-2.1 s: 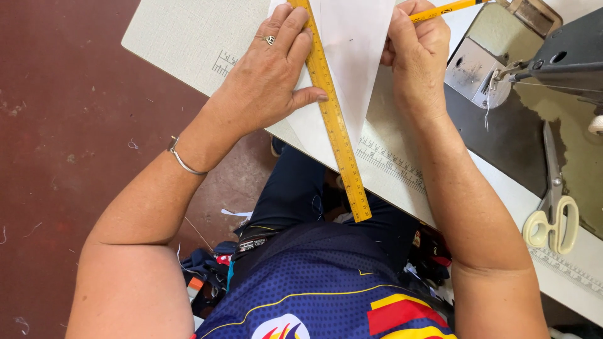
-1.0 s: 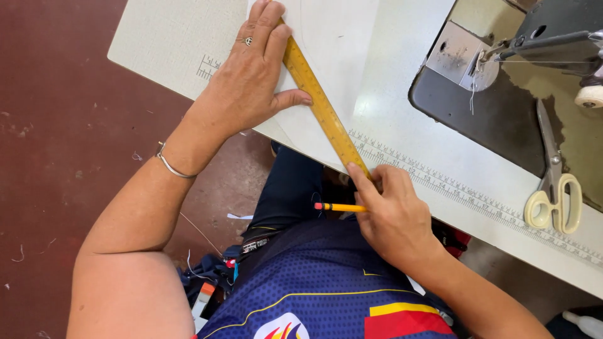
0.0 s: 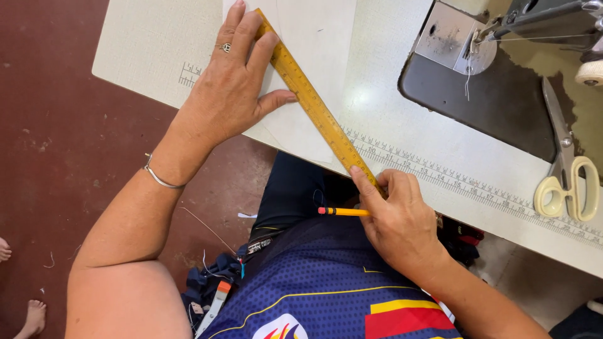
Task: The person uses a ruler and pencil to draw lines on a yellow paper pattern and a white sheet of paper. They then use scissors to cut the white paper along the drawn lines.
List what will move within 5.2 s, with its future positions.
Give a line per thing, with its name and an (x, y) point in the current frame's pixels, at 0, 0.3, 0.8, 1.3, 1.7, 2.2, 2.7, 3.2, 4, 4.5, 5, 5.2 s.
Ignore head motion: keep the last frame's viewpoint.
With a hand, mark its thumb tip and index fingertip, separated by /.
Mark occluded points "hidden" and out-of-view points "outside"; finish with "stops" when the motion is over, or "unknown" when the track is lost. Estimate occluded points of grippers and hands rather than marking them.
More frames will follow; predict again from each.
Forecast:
yellow ruler: (318, 111) (317, 110) (315, 110) (311, 103) (316, 110) (314, 109) (313, 108) (312, 108) (365, 137) (394, 152) (466, 147) (478, 160)
yellow pencil with pink eraser: (364, 212) (363, 213) (417, 150) (373, 188) (434, 132) (434, 53) (388, 2) (401, 28) outside outside stops
white paper pattern: (294, 62) (294, 62) (294, 62) (294, 62) (294, 62) (294, 62) (294, 62) (294, 62) (336, 81) (375, 104) stops
left hand: (304, 99)/(275, 41) (307, 96)/(271, 41) (331, 110)/(270, 35) (334, 120)/(271, 35) (336, 120)/(270, 34) (334, 120)/(270, 35) (334, 121)/(269, 36) (334, 121)/(270, 36) (373, 155)/(327, 66) (406, 172)/(365, 85) (392, 136)/(368, 90) (393, 132)/(373, 84)
right hand: (368, 199)/(355, 167) (369, 199)/(355, 168) (384, 165)/(380, 149) (368, 191)/(361, 152) (405, 138)/(386, 131) (425, 43)/(407, 54) (351, 2)/(349, 22) (361, 29)/(353, 46) outside (417, 214)/(423, 183) (479, 214)/(487, 190) (490, 229)/(506, 202)

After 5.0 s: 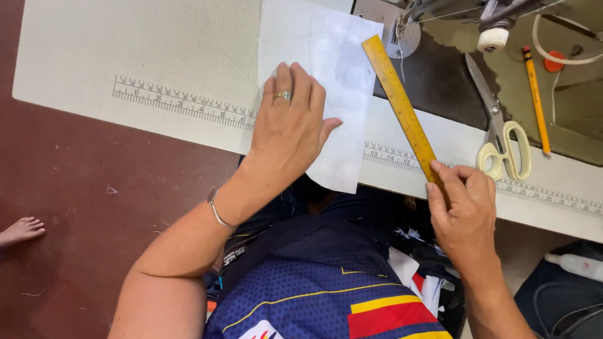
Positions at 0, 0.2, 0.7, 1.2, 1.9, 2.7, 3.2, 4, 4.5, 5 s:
yellow ruler: (411, 124) (425, 135) (536, 129) (533, 134) stops
large scissors with cream handles: (496, 120) (496, 120) (496, 120) (494, 112) (417, 201) (395, 193) (393, 189) (396, 191) (386, 180) (386, 177)
left hand: (341, 123)/(310, 81) (342, 119)/(314, 74) (337, 121)/(309, 56) (340, 140)/(306, 58) (339, 147)/(304, 60) stops
right hand: (433, 186)/(436, 162) (446, 198)/(456, 170) (540, 203)/(557, 174) (486, 166)/(501, 137) (438, 235)/(424, 200) (401, 228)/(398, 191) (401, 226)/(397, 187) (404, 229)/(402, 192) (397, 216)/(394, 182) (395, 216)/(393, 180)

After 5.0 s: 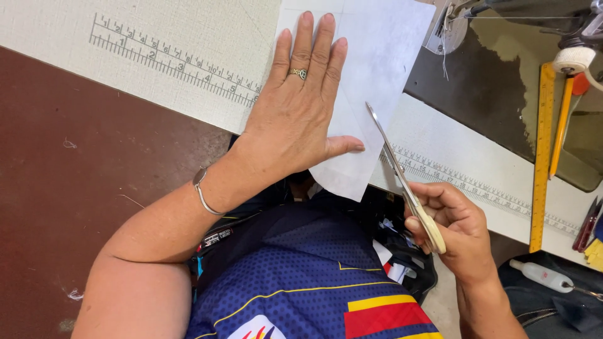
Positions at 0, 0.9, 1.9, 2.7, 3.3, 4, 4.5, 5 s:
large scissors with cream handles: (404, 185) (400, 172) (394, 161) (381, 159) (376, 159) (363, 153) (355, 142) (351, 140)
white paper pattern: (346, 91) (344, 89) (342, 87) (338, 99) (337, 99) (332, 103) (327, 105) (322, 106)
left hand: (363, 148)/(343, 37) (365, 147)/(344, 37) (341, 115)/(325, 34) (330, 96)/(319, 34) (332, 100)/(320, 37) (334, 104)/(318, 41) (330, 109)/(317, 49) (314, 104)/(316, 51)
right hand: (406, 225)/(408, 187) (401, 210)/(401, 174) (393, 197)/(396, 164) (373, 195)/(380, 166) (368, 195)/(375, 167) (356, 184)/(364, 158) (349, 174)/(358, 147) (344, 169)/(353, 143)

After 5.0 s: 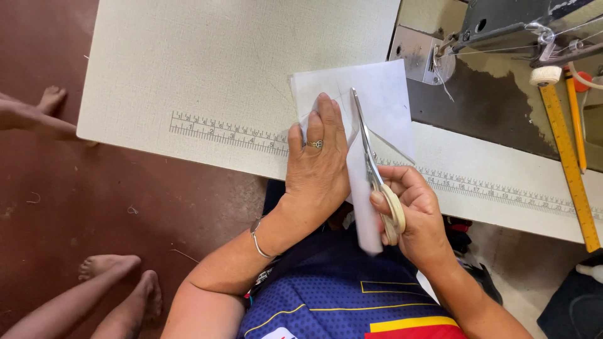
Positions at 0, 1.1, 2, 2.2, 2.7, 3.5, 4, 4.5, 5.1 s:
large scissors with cream handles: (374, 169) (368, 158) (371, 142) (395, 137) (408, 177) (404, 140) (412, 167) (402, 162) (411, 152)
white paper pattern: (344, 146) (340, 149) (334, 154) (327, 149) (285, 141) (281, 144) (280, 135) (284, 135) (286, 135)
small white paper offcut: hidden hidden (396, 99) (396, 99) (429, 126) (468, 138) (528, 193) hidden hidden
left hand: (338, 145)/(332, 106) (329, 143)/(334, 101) (343, 146)/(329, 108) (340, 148)/(326, 104) (285, 117)/(310, 92) (303, 130)/(317, 99) (313, 128)/(333, 97) (315, 127)/(336, 89) (323, 136)/(344, 93)
right hand: (373, 195)/(376, 171) (364, 182)/(369, 162) (364, 161)/(370, 141) (388, 165)/(395, 140) (423, 204)/(413, 180) (416, 166)/(408, 146) (427, 194)/(414, 173) (409, 191)/(404, 166) (411, 177)/(412, 153)

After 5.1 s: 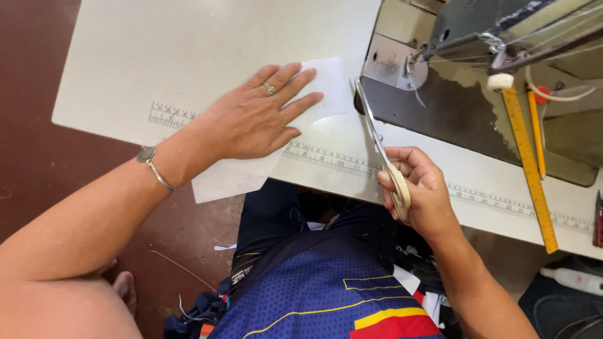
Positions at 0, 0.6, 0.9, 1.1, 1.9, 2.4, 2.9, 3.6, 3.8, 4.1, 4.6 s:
yellow ruler: (529, 165) (529, 165) (519, 149) (525, 172) (352, 166) (348, 163) (351, 165) (352, 165) (353, 164) stops
large scissors with cream handles: (383, 153) (424, 108) stops
white paper pattern: (264, 132) (288, 111) (292, 111) (301, 111) (302, 115) (299, 108) stops
left hand: (300, 134)/(321, 94) (292, 109)/(290, 65) (298, 113)/(282, 58) (310, 110)/(283, 64) (286, 104)/(286, 74) (299, 105)/(289, 79) (300, 106)/(291, 82) (303, 108)/(291, 86) (303, 107)/(290, 87) (303, 110)/(290, 87) (325, 121)/(303, 95)
right hand: (381, 176)/(383, 154) (476, 165)/(483, 143) (522, 206)/(539, 191) (519, 203)/(538, 197) (382, 220)/(382, 191) (376, 216)/(373, 189) (379, 213)/(375, 188) (383, 211)/(379, 188) stops

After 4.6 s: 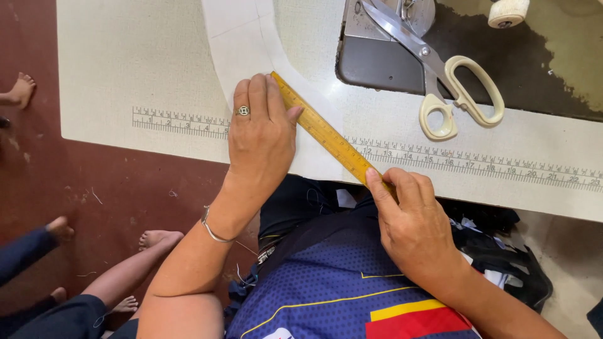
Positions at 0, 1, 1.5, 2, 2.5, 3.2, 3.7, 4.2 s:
yellow ruler: (339, 149) (352, 154) (342, 163) (340, 161) (336, 161) (404, 125) (415, 118) (415, 117)
yellow pencil with pink eraser: hidden outside (529, 143) (438, 65) (437, 112) (451, 204) (455, 192) (455, 190)
white paper pattern: (264, 85) (264, 85) (264, 85) (264, 85) (264, 85) (268, 92) (211, 71) (208, 71)
left hand: (299, 101)/(269, 76) (317, 119)/(269, 76) (321, 123)/(266, 80) (322, 123)/(267, 80) (320, 122)/(266, 80) (305, 186)/(296, 109) (187, 92)/(200, 76) (175, 87)/(193, 67)
right hand: (382, 195)/(370, 170) outside (505, 189)/(499, 171) (404, 67)/(392, 70) (424, 121)/(408, 131) (452, 200)/(435, 166) (458, 194)/(447, 163) (456, 192)/(448, 161)

